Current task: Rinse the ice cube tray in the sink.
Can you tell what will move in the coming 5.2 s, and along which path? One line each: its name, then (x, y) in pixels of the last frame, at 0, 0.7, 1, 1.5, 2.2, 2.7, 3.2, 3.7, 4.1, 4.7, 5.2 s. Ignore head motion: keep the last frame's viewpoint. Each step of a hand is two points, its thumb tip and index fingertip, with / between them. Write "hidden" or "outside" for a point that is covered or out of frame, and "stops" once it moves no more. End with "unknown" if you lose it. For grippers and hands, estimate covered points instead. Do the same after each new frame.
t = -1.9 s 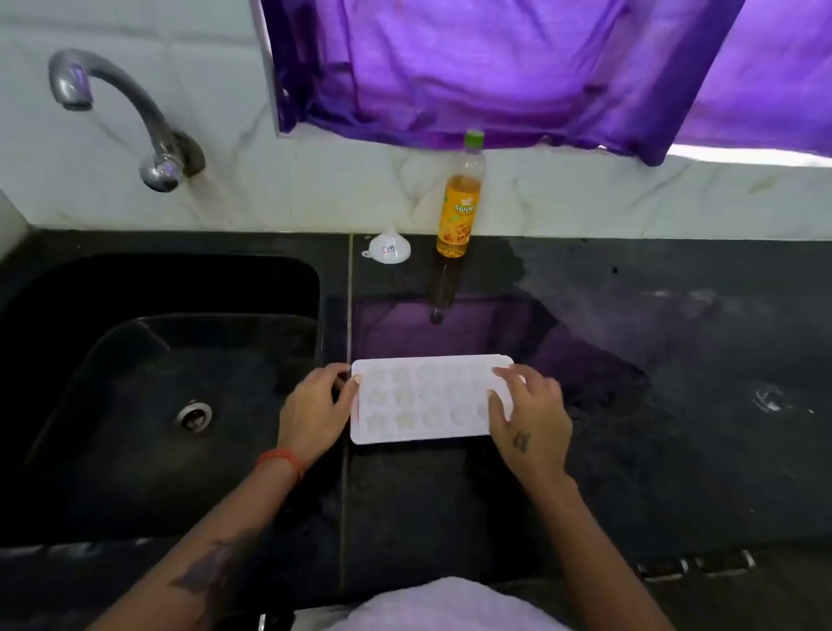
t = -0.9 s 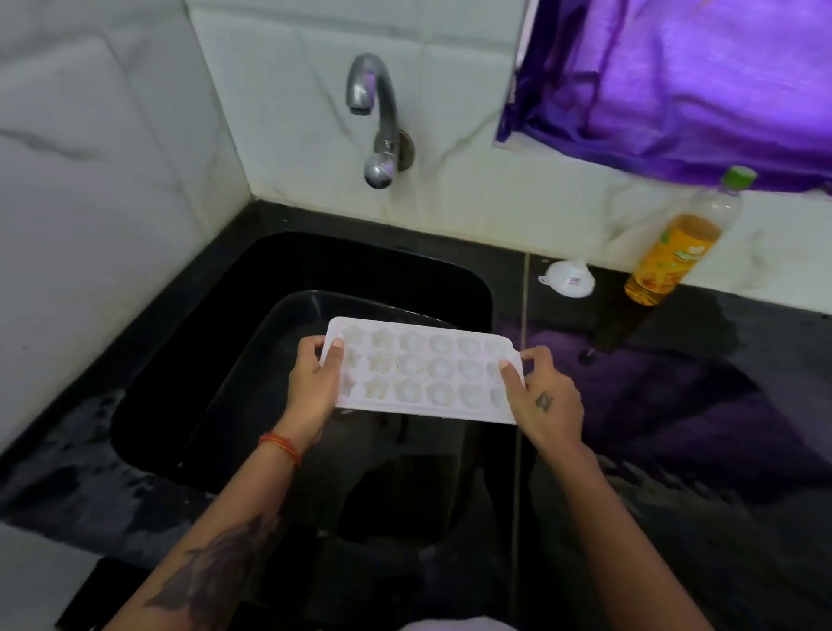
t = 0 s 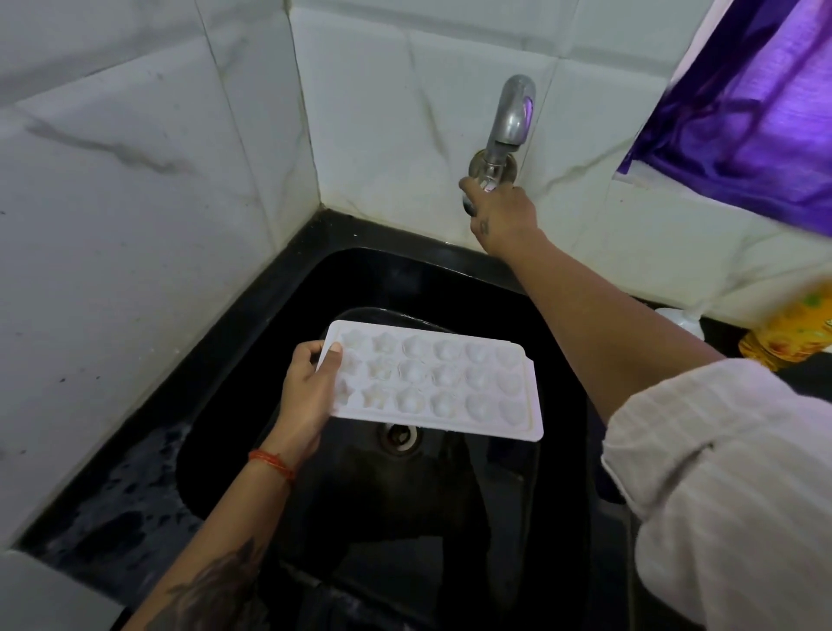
white ice cube tray: (432, 380) (476, 352) (481, 342) (456, 332) (461, 301) (498, 319) (384, 302) (454, 354) (513, 354) (416, 322) (411, 312)
left hand: (334, 341)/(336, 344) (355, 313)/(389, 316) (387, 326)/(397, 311) (366, 355)/(377, 328) (391, 371)/(400, 350) (411, 315)/(431, 303) (303, 325)/(316, 302) (366, 340)/(380, 343) (431, 334)/(452, 311) (334, 306)/(341, 296) (334, 326)/(336, 317)
right hand: (485, 213)/(469, 184) (555, 362)/(561, 344) (583, 381)/(572, 361) (522, 344)/(547, 320) (520, 282)/(535, 240) (561, 362)/(585, 337) (450, 323)/(470, 300) (539, 371)/(551, 357) (618, 375)/(602, 351) (497, 329)/(509, 303) (480, 288)/(488, 254)

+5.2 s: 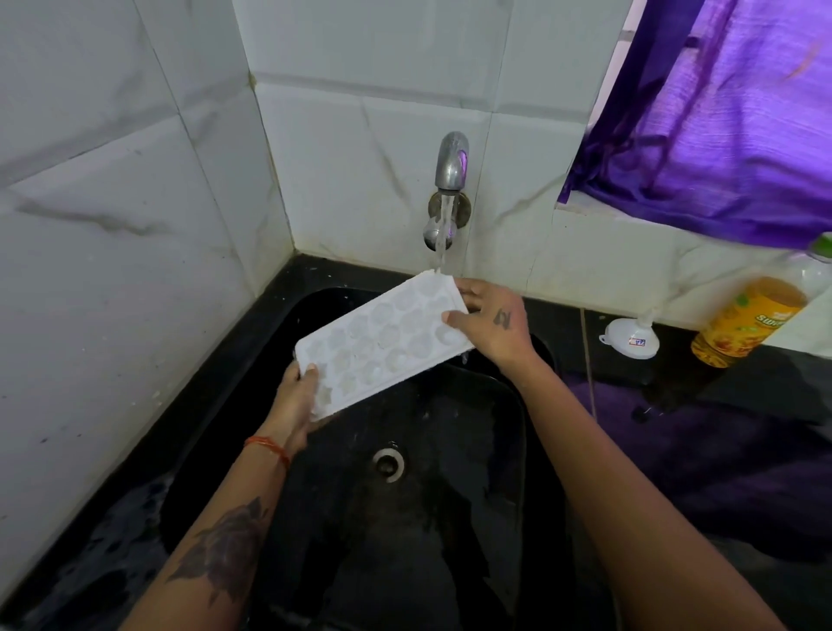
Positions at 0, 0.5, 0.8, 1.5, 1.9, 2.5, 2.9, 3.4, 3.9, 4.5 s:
white ice cube tray: (385, 342) (489, 334) (472, 333) (362, 348) (380, 359) (400, 376) (444, 388) (445, 377) (455, 378) (453, 427)
left hand: (313, 363)/(315, 355) (416, 340)/(413, 318) (418, 327)/(409, 298) (291, 334)/(284, 313) (310, 344)/(306, 327) (326, 371)/(328, 353) (368, 413)/(373, 399) (379, 432)/(369, 402) (370, 424)/(353, 385) (364, 444)/(354, 406)
right hand: (444, 315)/(450, 283) (561, 331)/(573, 309) (545, 349)/(558, 334) (456, 286)/(462, 282) (423, 222)/(457, 221) (467, 384)/(469, 383) (512, 375)/(514, 357) (510, 364)/(508, 351) (534, 377)/(534, 378) (555, 436)/(539, 427)

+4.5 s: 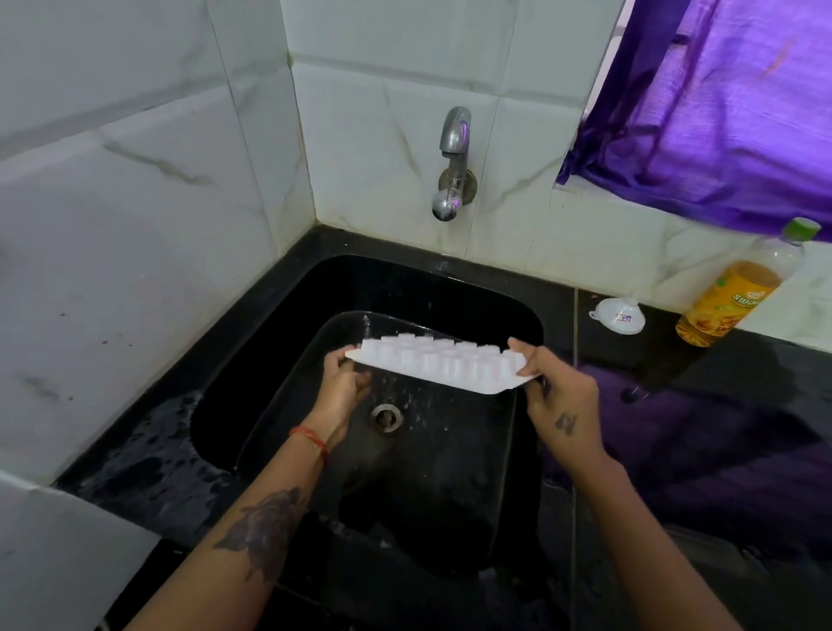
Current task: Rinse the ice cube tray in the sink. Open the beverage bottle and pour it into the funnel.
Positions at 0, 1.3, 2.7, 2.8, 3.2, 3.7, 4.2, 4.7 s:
white ice cube tray: (442, 363) (640, 449) (709, 525) stops
orange beverage bottle: (737, 293) (737, 293) (736, 290) (737, 291) (781, 362) (823, 411) (825, 413) outside
green bottle cap: (801, 229) (801, 229) (798, 227) (799, 229) outside outside outside outside
left hand: (365, 379)/(359, 347) (544, 421)/(538, 386) (678, 439)/(658, 383) (680, 439)/(657, 383) (701, 382)/(691, 362) outside/(826, 360) outside outside
right hand: (528, 373)/(514, 362) (734, 486)/(743, 469) (708, 285)/(767, 277) (709, 286)/(758, 282) (750, 357)/(803, 350) outside outside outside

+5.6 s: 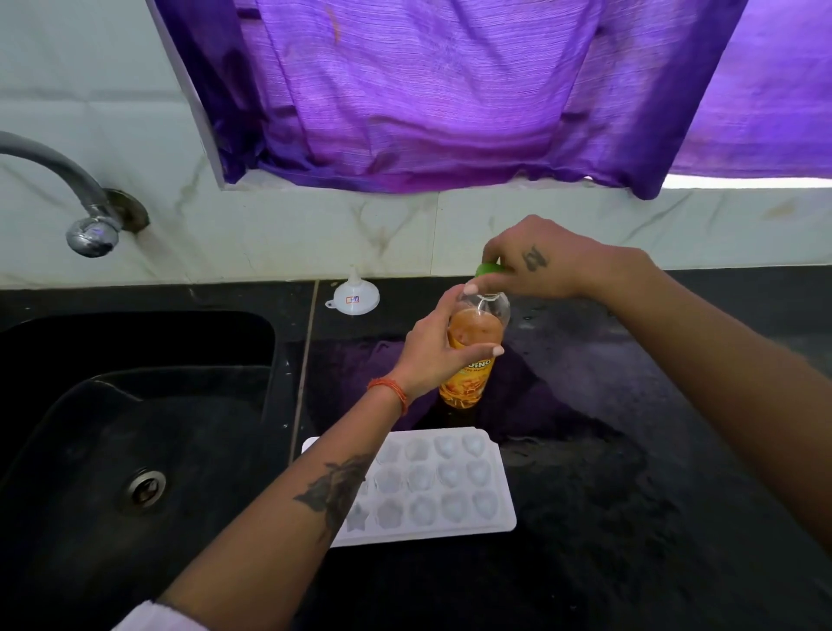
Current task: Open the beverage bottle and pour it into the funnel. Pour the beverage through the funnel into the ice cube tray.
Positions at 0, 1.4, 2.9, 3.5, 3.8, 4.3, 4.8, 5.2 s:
orange beverage bottle: (474, 345) (471, 345) (474, 342) (474, 339) (477, 320) (460, 414) (462, 428) (453, 420)
green bottle cap: (490, 272) (487, 276) hidden (527, 406) hidden hidden hidden hidden
small white funnel: (355, 295) (355, 295) (355, 295) (359, 292) (351, 303) (335, 391) (317, 402) (316, 415)
left hand: (505, 346)/(475, 285) (500, 347)/(473, 286) (369, 315)/(383, 279) (341, 278)/(349, 272) (339, 319)/(333, 268) (329, 414)/(316, 356) (325, 419)/(294, 386) (320, 456)/(301, 390)
right hand: (465, 278)/(477, 260) (481, 296)/(448, 258) (436, 368)/(502, 298) (439, 357)/(475, 313) (440, 340)/(483, 285) (438, 455)/(463, 377) (437, 468)/(463, 391) (438, 460)/(456, 390)

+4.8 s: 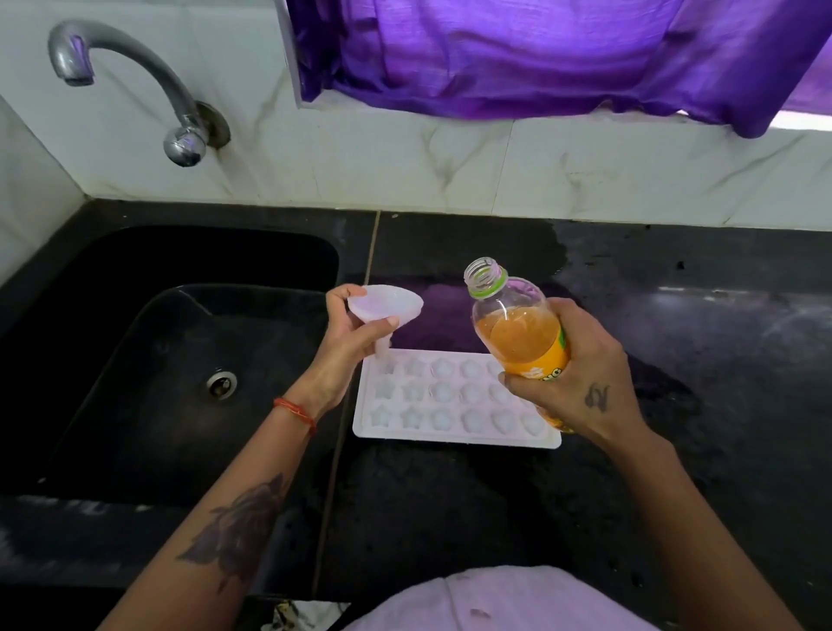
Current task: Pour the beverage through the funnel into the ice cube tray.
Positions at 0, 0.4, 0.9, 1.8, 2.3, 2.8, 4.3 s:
orange beverage bottle: (524, 342) (514, 336) (500, 336) (499, 332) (498, 331) (494, 332) (522, 340)
small white funnel: (385, 311) (378, 330) (384, 340) (381, 344) (379, 345) (382, 341) (416, 343)
left hand: (394, 323)/(366, 293) (385, 358)/(368, 303) (383, 379)/(373, 309) (379, 383)/(374, 309) (378, 382)/(373, 310) (378, 375)/(373, 303) (404, 379)/(404, 309)
right hand: (496, 375)/(529, 308) (496, 372)/(521, 309) (493, 373)/(502, 306) (489, 357)/(483, 294) (485, 351)/(476, 288) (483, 367)/(487, 299) (511, 372)/(519, 305)

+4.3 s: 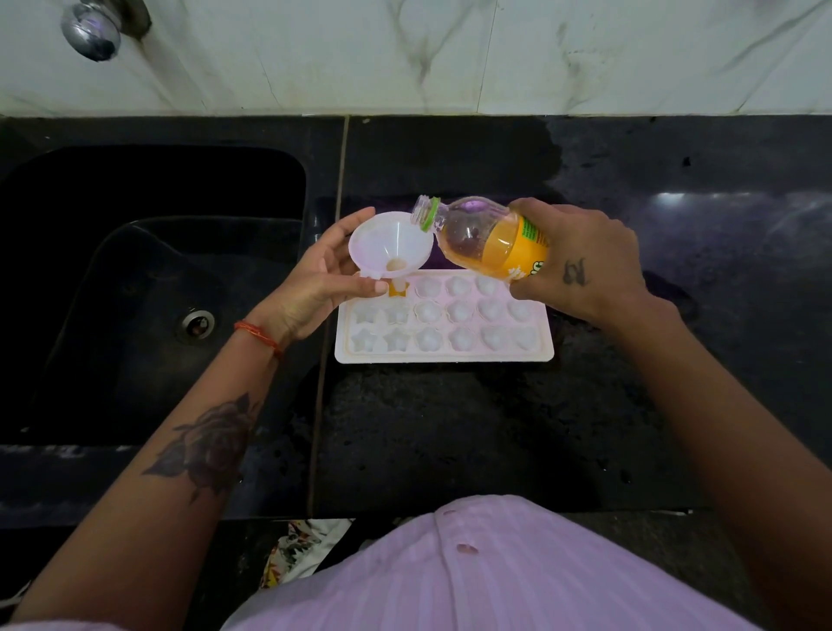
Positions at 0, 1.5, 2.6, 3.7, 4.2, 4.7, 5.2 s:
orange beverage bottle: (514, 246) (549, 260) (585, 267) (604, 267) (625, 281) (624, 280) (632, 278)
small white funnel: (390, 246) (425, 253) (460, 255) (483, 244) (494, 256) (495, 254) (511, 243)
left hand: (385, 297)/(381, 220) (416, 304)/(419, 227) (448, 306)/(452, 231) (467, 294)/(475, 216) (480, 305)/(488, 231) (482, 303)/(490, 226) (492, 290)/(503, 216)
right hand: (502, 282)/(510, 206) (536, 292)/(539, 215) (570, 299)/(574, 222) (579, 303)/(598, 223) (609, 310)/(616, 233) (607, 309)/(616, 230) (608, 312)/(632, 232)

